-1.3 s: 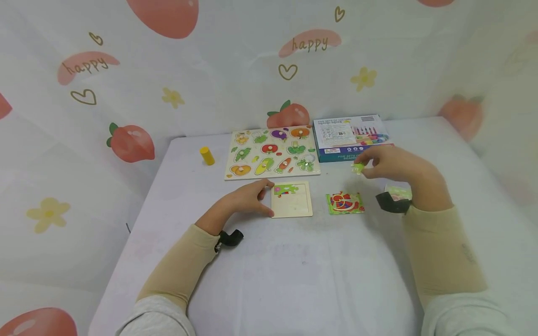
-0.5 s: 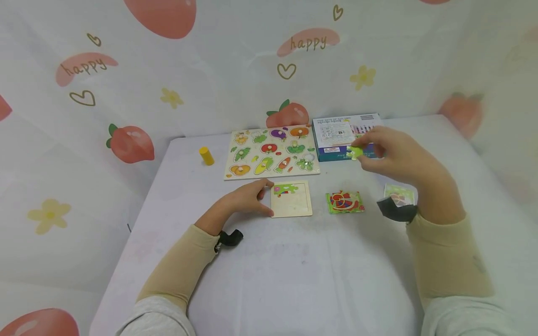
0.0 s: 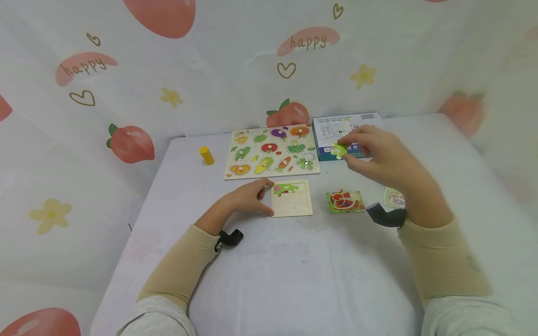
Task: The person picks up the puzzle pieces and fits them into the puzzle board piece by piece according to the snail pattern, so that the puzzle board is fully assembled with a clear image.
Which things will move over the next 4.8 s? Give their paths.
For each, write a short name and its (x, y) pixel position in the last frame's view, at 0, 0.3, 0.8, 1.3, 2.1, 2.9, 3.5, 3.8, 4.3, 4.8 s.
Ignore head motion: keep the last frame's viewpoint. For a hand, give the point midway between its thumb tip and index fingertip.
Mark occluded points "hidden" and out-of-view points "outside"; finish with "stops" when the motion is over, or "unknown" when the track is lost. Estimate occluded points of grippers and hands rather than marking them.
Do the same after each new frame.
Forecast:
green corner puzzle piece: (339, 151) (331, 153) (315, 161) (305, 169) (299, 185) stops
right hand: (341, 152) (331, 155) (314, 164) (304, 172) (298, 185) (300, 188) (299, 192) (298, 192) (297, 187) (301, 182)

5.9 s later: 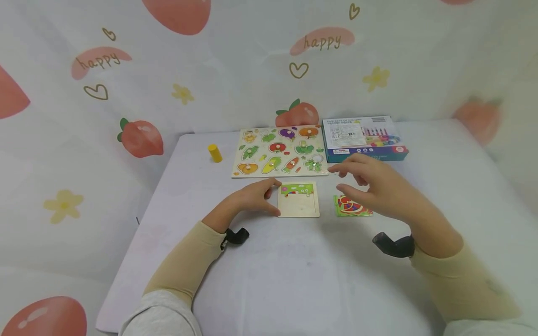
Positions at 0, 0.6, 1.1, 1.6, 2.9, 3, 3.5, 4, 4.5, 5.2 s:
red and green edge puzzle piece: (340, 200) (340, 200) (340, 200) (341, 200) (341, 199) (343, 195) (348, 187) (353, 181) (353, 173) (339, 171)
right hand: (332, 182) (338, 191) (341, 198) (340, 204) (340, 202) (340, 199) (346, 192) (354, 186) (355, 178) (340, 177)

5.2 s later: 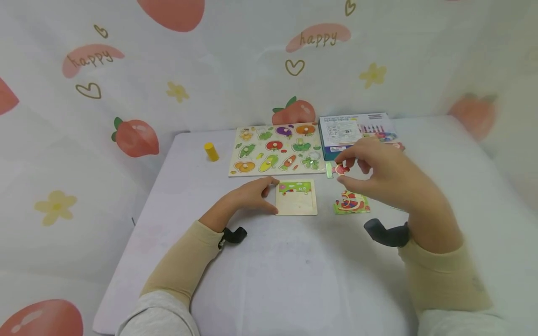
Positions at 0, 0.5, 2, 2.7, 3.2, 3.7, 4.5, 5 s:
red and green edge puzzle piece: (336, 169) (312, 178) (287, 192) stops
right hand: (337, 175) (313, 183) (283, 197) (284, 200) (284, 199) (284, 202) (284, 193) (291, 189)

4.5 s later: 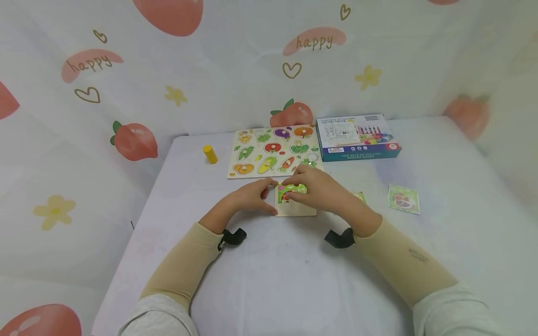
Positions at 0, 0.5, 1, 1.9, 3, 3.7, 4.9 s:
right hand: (282, 194) (289, 190) (304, 181) (342, 168) (342, 194) (343, 201) (339, 195)

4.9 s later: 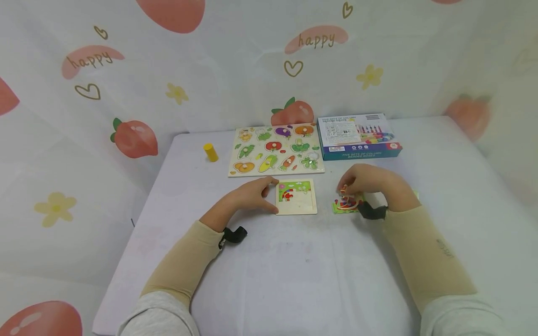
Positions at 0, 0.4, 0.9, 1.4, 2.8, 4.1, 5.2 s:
red and yellow center puzzle piece: (345, 190) (348, 179) (356, 165) (361, 151) (327, 155) (297, 192) (297, 194)
right hand: (340, 194) (343, 180) (354, 163) (360, 150) (329, 152) (294, 191) (291, 198)

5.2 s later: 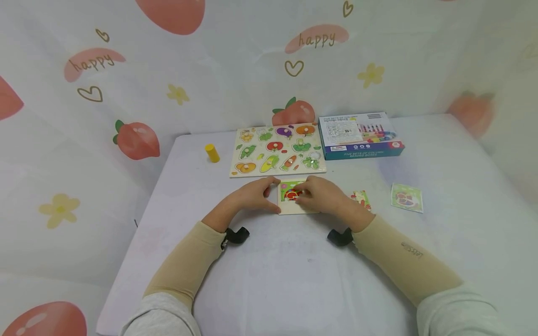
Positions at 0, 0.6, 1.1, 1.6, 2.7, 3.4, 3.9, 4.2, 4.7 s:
right hand: (293, 198) (294, 197) (294, 191) (305, 177) (359, 157) (377, 159) (370, 184) (367, 198) (363, 200)

